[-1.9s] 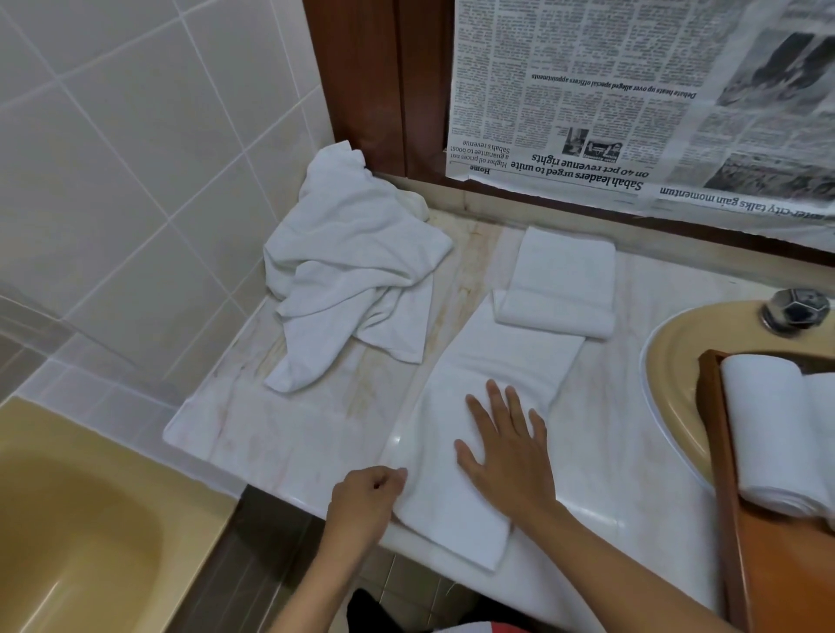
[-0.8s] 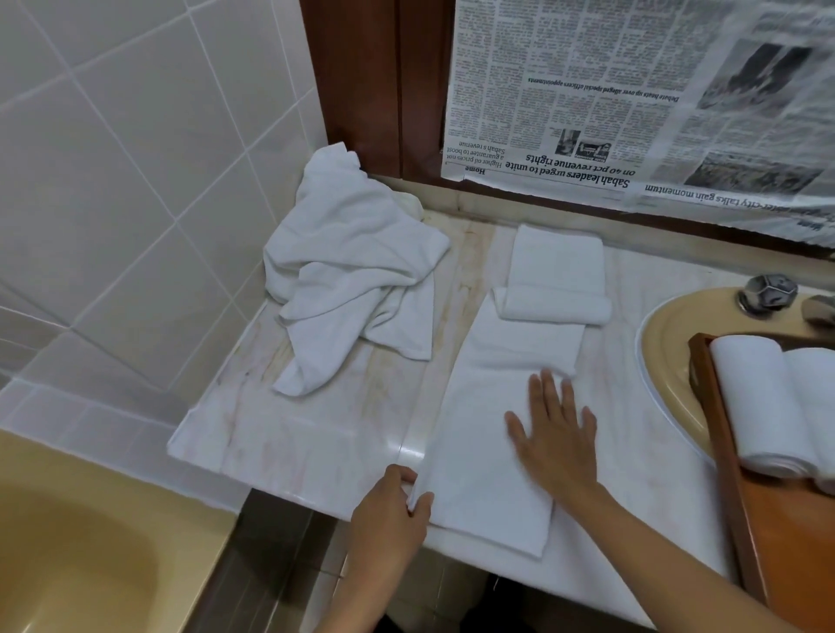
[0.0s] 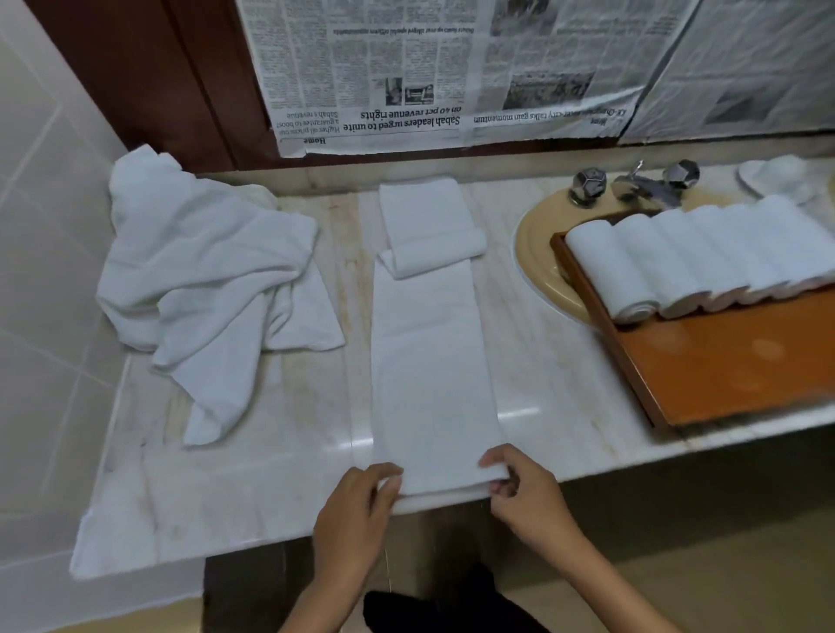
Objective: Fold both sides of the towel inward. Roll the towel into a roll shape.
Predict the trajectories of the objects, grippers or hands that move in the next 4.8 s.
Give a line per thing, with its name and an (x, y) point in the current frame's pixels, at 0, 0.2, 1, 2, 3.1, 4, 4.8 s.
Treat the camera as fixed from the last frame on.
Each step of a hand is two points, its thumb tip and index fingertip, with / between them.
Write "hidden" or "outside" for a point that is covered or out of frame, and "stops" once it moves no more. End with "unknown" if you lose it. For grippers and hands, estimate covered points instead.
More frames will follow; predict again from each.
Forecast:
white hand towel: (428, 326) (436, 331) (452, 348) (449, 351) (444, 342) (442, 355) (441, 355)
left hand: (398, 477)/(403, 466) (400, 510)/(407, 479) (418, 483)/(418, 466) (420, 492)/(411, 478) (400, 484)/(416, 460) (411, 456)/(408, 446) (412, 485)/(414, 468)
right hand: (498, 496)/(480, 474) (499, 488)/(487, 478) (526, 457)/(519, 455) (520, 486)/(513, 477) (504, 478)/(501, 461) (501, 450)/(501, 443) (506, 480)/(496, 460)

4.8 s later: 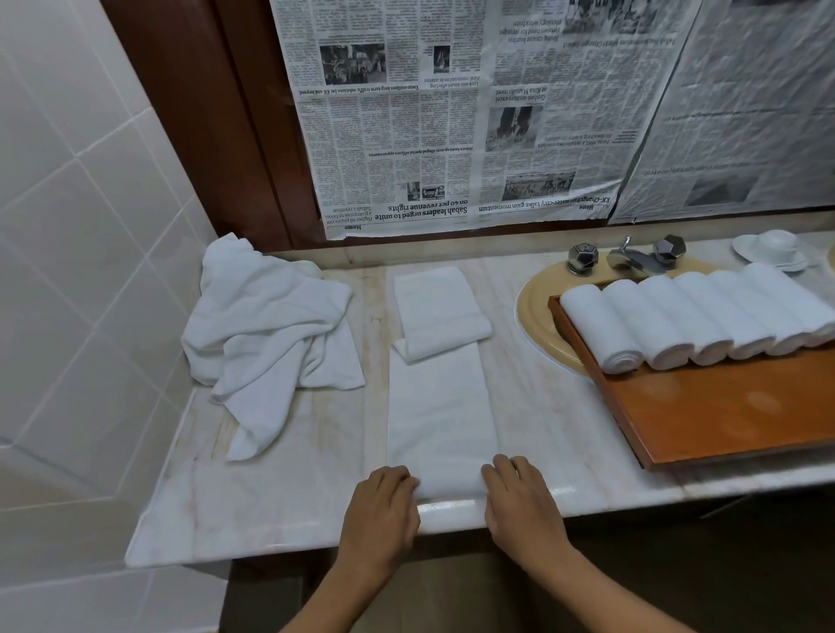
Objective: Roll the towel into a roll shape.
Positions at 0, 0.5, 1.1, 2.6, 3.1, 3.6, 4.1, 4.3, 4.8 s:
white hand towel: (441, 392) (441, 393) (439, 397) (440, 405) stops
left hand: (409, 505)/(414, 493) (412, 489)/(411, 475) (407, 535)/(417, 506) (428, 524)/(426, 504) (415, 472)/(427, 453) (419, 518)/(427, 491) (418, 532)/(418, 487) (415, 507)/(422, 474) (422, 478)/(423, 464)
right hand: (500, 512)/(489, 490) (491, 477)/(485, 466) (484, 521)/(473, 488) (489, 531)/(477, 501) (486, 533)/(471, 485) (479, 475)/(462, 461) (472, 535)/(463, 492) (463, 501)/(454, 470) (456, 466)/(457, 443)

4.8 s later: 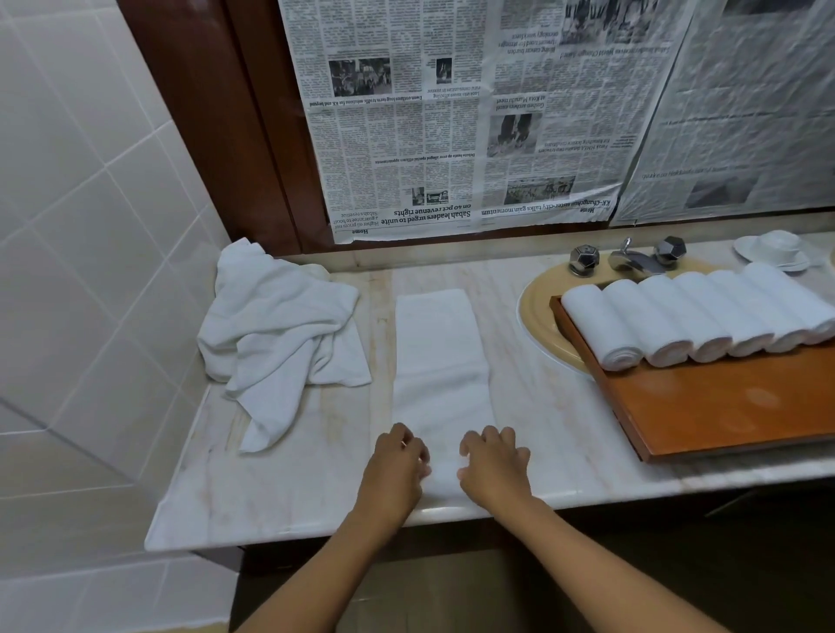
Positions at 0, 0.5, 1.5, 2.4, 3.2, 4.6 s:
white hand towel: (442, 402) (442, 401) (434, 405) (438, 411) (439, 410) (439, 419)
left hand: (426, 469)/(427, 456) (423, 532)/(430, 474) (428, 503)/(432, 483) (436, 457)/(433, 451) (425, 520)/(428, 473) (438, 475)/(432, 444)
right hand: (460, 458)/(460, 436) (470, 538)/(458, 486) (468, 501)/(459, 475) (452, 458)/(452, 443) (464, 518)/(462, 473) (449, 462)/(450, 427)

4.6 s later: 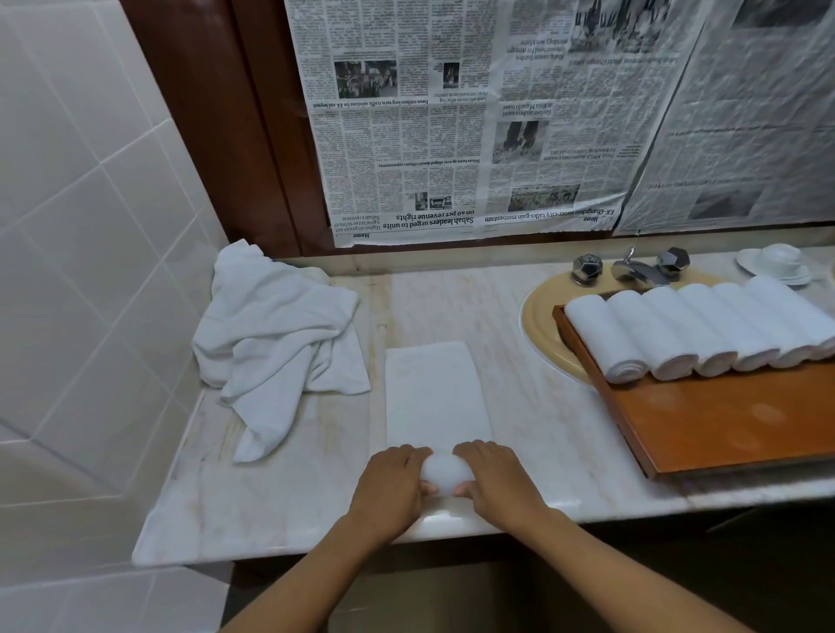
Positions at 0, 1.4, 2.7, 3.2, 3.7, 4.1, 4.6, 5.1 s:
white hand towel: (440, 431) (441, 434) (447, 453) (444, 461) (442, 460) (441, 468) (432, 464) (426, 440)
left hand: (438, 490)/(432, 456) (433, 495)/(420, 462) (434, 480)/(434, 438) (431, 461)/(432, 439) (433, 503)/(426, 446) (428, 465)/(426, 451) (412, 459)/(412, 456) (397, 413)/(397, 438)
right hand: (450, 476)/(451, 439) (449, 477)/(452, 444) (458, 476)/(453, 437) (454, 460)/(458, 440) (450, 520)/(457, 461) (443, 480)/(444, 450) (444, 450)/(452, 461) (418, 431)/(435, 419)

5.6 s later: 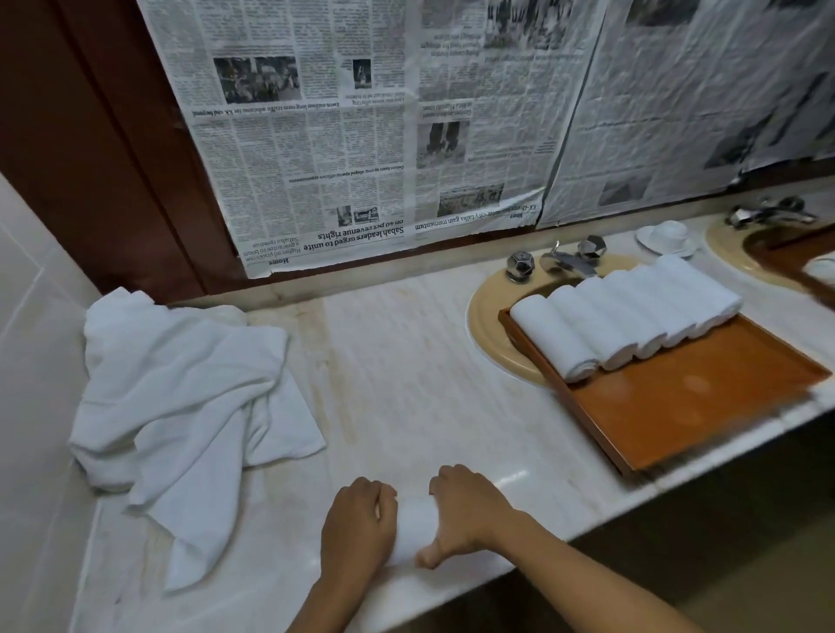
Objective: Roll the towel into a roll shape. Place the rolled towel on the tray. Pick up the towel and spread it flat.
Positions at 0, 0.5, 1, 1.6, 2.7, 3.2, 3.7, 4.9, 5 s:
white hand towel: (416, 526) (579, 418) (764, 337) (745, 322) (763, 311) hidden hidden hidden hidden
white hand towel: (189, 418) (189, 418) (189, 418) (189, 418) (189, 418) (189, 418) (189, 418) (291, 453) (315, 445)
left hand: (381, 489)/(392, 501) (460, 409)/(468, 405) (523, 388)/(504, 373) (529, 382)/(495, 361) (534, 412)/(515, 388) (409, 496)/(401, 469) (190, 433)/(129, 431) (278, 395)/(293, 398) (298, 366)/(313, 375)
right hand: (418, 562)/(438, 507) (546, 448)/(570, 431) (743, 330)/(746, 357) (749, 318)/(735, 349) (634, 369)/(637, 354) (443, 428)/(439, 407) (412, 406)/(415, 380) (413, 416)/(415, 387) (407, 397)/(414, 364)

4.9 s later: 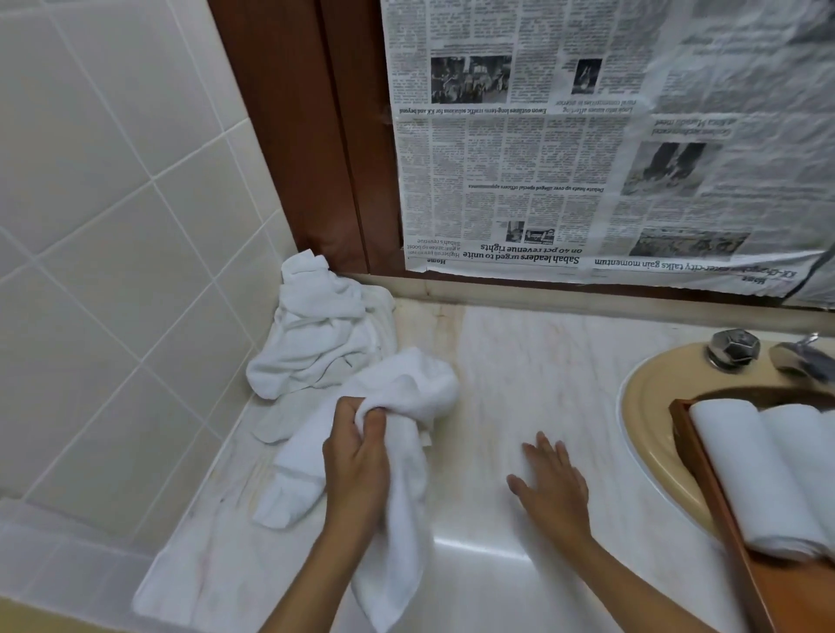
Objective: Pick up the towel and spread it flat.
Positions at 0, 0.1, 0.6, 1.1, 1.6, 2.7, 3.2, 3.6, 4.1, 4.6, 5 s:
white hand towel: (378, 450) (399, 455) (490, 360) (478, 486) (525, 506) (585, 529) (551, 459) (546, 453) (551, 461) (564, 465) (523, 434)
left hand: (370, 406)/(381, 417) (395, 388)/(406, 403) (471, 262)/(482, 282) (523, 393)/(540, 426) (505, 404)/(548, 432) (567, 463)/(569, 464) (456, 325)/(463, 332) (469, 411)/(458, 396) (549, 502)/(520, 520) (468, 449)/(480, 443) (416, 335)/(425, 340)
right hand: (510, 475)/(525, 442) (508, 455)/(532, 419) (635, 337)/(629, 365) (545, 533)/(550, 416) (561, 548)/(550, 453) (643, 511)/(634, 474) (617, 416)/(601, 424) (595, 458)/(617, 456) (587, 510)/(624, 519) (664, 431)/(669, 449) (643, 374)/(641, 396)

